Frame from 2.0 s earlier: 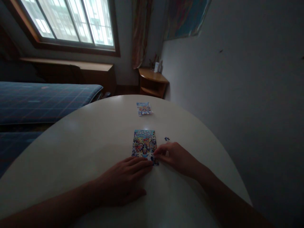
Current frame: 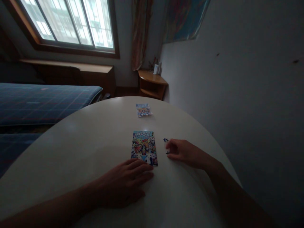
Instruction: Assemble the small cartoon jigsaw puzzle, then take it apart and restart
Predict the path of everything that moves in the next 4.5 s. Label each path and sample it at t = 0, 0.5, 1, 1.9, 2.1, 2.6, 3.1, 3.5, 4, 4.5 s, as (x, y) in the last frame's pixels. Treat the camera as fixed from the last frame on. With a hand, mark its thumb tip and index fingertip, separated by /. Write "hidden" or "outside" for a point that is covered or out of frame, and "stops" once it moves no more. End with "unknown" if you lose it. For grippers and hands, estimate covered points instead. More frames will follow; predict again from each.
blue and white jigsaw piece: (168, 152) (161, 149) (149, 150) (149, 155) (150, 156) (148, 156) hidden hidden hidden hidden
dark blue jigsaw piece: (166, 140) (166, 140) (166, 140) (166, 140) (166, 140) (166, 140) (165, 140) (165, 139) (157, 146) (142, 152)
left hand: (143, 193)/(154, 178) (145, 193)/(155, 179) (144, 194)/(154, 179) (144, 194)/(154, 180) (143, 194)/(153, 180) (144, 193)/(153, 180) (144, 193)/(153, 181) (143, 192)/(153, 181) (139, 167)/(145, 161) (135, 153)/(138, 152)
right hand: (170, 156)/(168, 152) (162, 152)/(160, 150) (152, 152)/(148, 151) (151, 154)/(150, 154) (151, 154)/(150, 154) (151, 154)/(151, 155) (158, 146)/(156, 146) (167, 142)/(167, 140) (157, 148)/(158, 148) (145, 154)/(145, 152)

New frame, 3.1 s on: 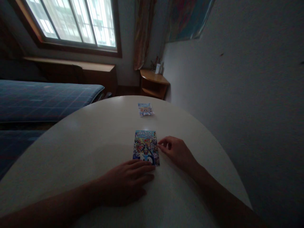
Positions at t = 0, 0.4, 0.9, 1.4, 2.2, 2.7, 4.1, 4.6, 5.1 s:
dark blue jigsaw piece: (168, 140) (167, 139) (159, 146) (144, 151) hidden hidden hidden hidden hidden
left hand: (145, 192)/(155, 181) (145, 191)/(155, 180) (141, 166)/(147, 160) (137, 152)/(140, 151) (139, 152)/(141, 154) (138, 153)/(142, 154) (138, 162)/(143, 151) stops
right hand: (159, 146)/(158, 145) (169, 142)/(168, 140) (159, 148)/(160, 147) (148, 154)/(147, 151) (148, 162)/(146, 145) (148, 161)/(146, 145) (149, 164)/(148, 157) (148, 163)/(149, 158) (147, 159)/(148, 158)

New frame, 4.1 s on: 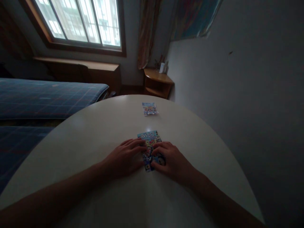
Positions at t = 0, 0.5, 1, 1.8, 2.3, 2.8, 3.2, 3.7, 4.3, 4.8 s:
left hand: (142, 161)/(148, 150) (143, 162)/(147, 151) (142, 162)/(146, 151) (146, 154)/(145, 155) (144, 158)/(146, 158) (144, 161)/(149, 146) stops
right hand: (153, 163)/(152, 157) (152, 162)/(153, 157) (151, 159)/(152, 157) (149, 154)/(146, 153) (148, 155)/(148, 152) (154, 152)/(151, 151) (152, 154)/(149, 153) (152, 157)/(148, 153) (151, 160)/(150, 157) (152, 162)/(151, 157)

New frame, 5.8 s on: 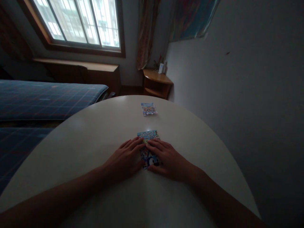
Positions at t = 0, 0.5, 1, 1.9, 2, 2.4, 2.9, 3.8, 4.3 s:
small cartoon jigsaw puzzle: (149, 149) (150, 150) (151, 155) (149, 155) (149, 156) (150, 158) stops
left hand: (141, 160)/(147, 145) (143, 163)/(146, 147) (140, 164)/(144, 152) (143, 163)/(145, 149) (143, 161)/(145, 148) (141, 154)/(143, 149) (142, 158)/(144, 148) (142, 158)/(144, 146) (140, 162)/(145, 145)
right hand: (149, 170)/(145, 146) (151, 171)/(150, 141) (160, 172)/(157, 137) (160, 173)/(154, 141) (159, 172)/(154, 141) (158, 171)/(152, 142) (157, 165)/(153, 143) (156, 147)/(153, 144) (161, 168)/(153, 145)

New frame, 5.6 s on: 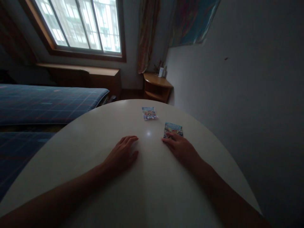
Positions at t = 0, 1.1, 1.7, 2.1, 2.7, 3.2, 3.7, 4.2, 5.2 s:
small cartoon jigsaw puzzle: (173, 132) (176, 118) (176, 118) (175, 116) (150, 167) stops
left hand: (135, 152)/(138, 141) (141, 161)/(146, 144) (140, 158)/(145, 144) (139, 158)/(145, 145) (141, 174)/(146, 144) (139, 179)/(146, 146) (139, 180)/(147, 150) (138, 164)/(145, 147) (136, 162)/(141, 156)
right hand: (168, 144)/(163, 141) (151, 160)/(152, 143) (161, 136)/(169, 128) (167, 117)/(179, 116) (162, 184)/(152, 153) (149, 172)/(151, 150) (153, 159)/(152, 151) (153, 156)/(150, 154) (150, 159)/(147, 149)

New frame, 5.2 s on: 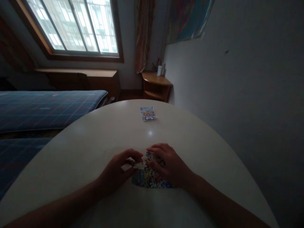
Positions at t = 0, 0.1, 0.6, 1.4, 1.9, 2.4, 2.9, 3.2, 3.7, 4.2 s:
small cartoon jigsaw puzzle: (151, 172) (149, 173) (147, 169) (152, 171) (151, 169) (150, 171) (149, 170) (151, 168) (153, 169) (159, 172)
left hand: (136, 166)/(140, 159) (138, 163)/(139, 157) (139, 159)/(138, 154) (142, 156)/(142, 155) (145, 162)/(150, 162) (143, 159)/(145, 165) (137, 174)/(143, 156) (138, 171)/(145, 162) (130, 185)/(140, 155) (145, 188)/(150, 155)
right hand: (150, 162)/(147, 150) (147, 174)/(144, 158) (146, 184)/(147, 178) (151, 160)/(147, 154) (145, 170)/(148, 163) (148, 164)/(147, 167) (146, 190)/(144, 170) (151, 170)/(150, 169) (153, 196)/(154, 151) (163, 193)/(160, 154)

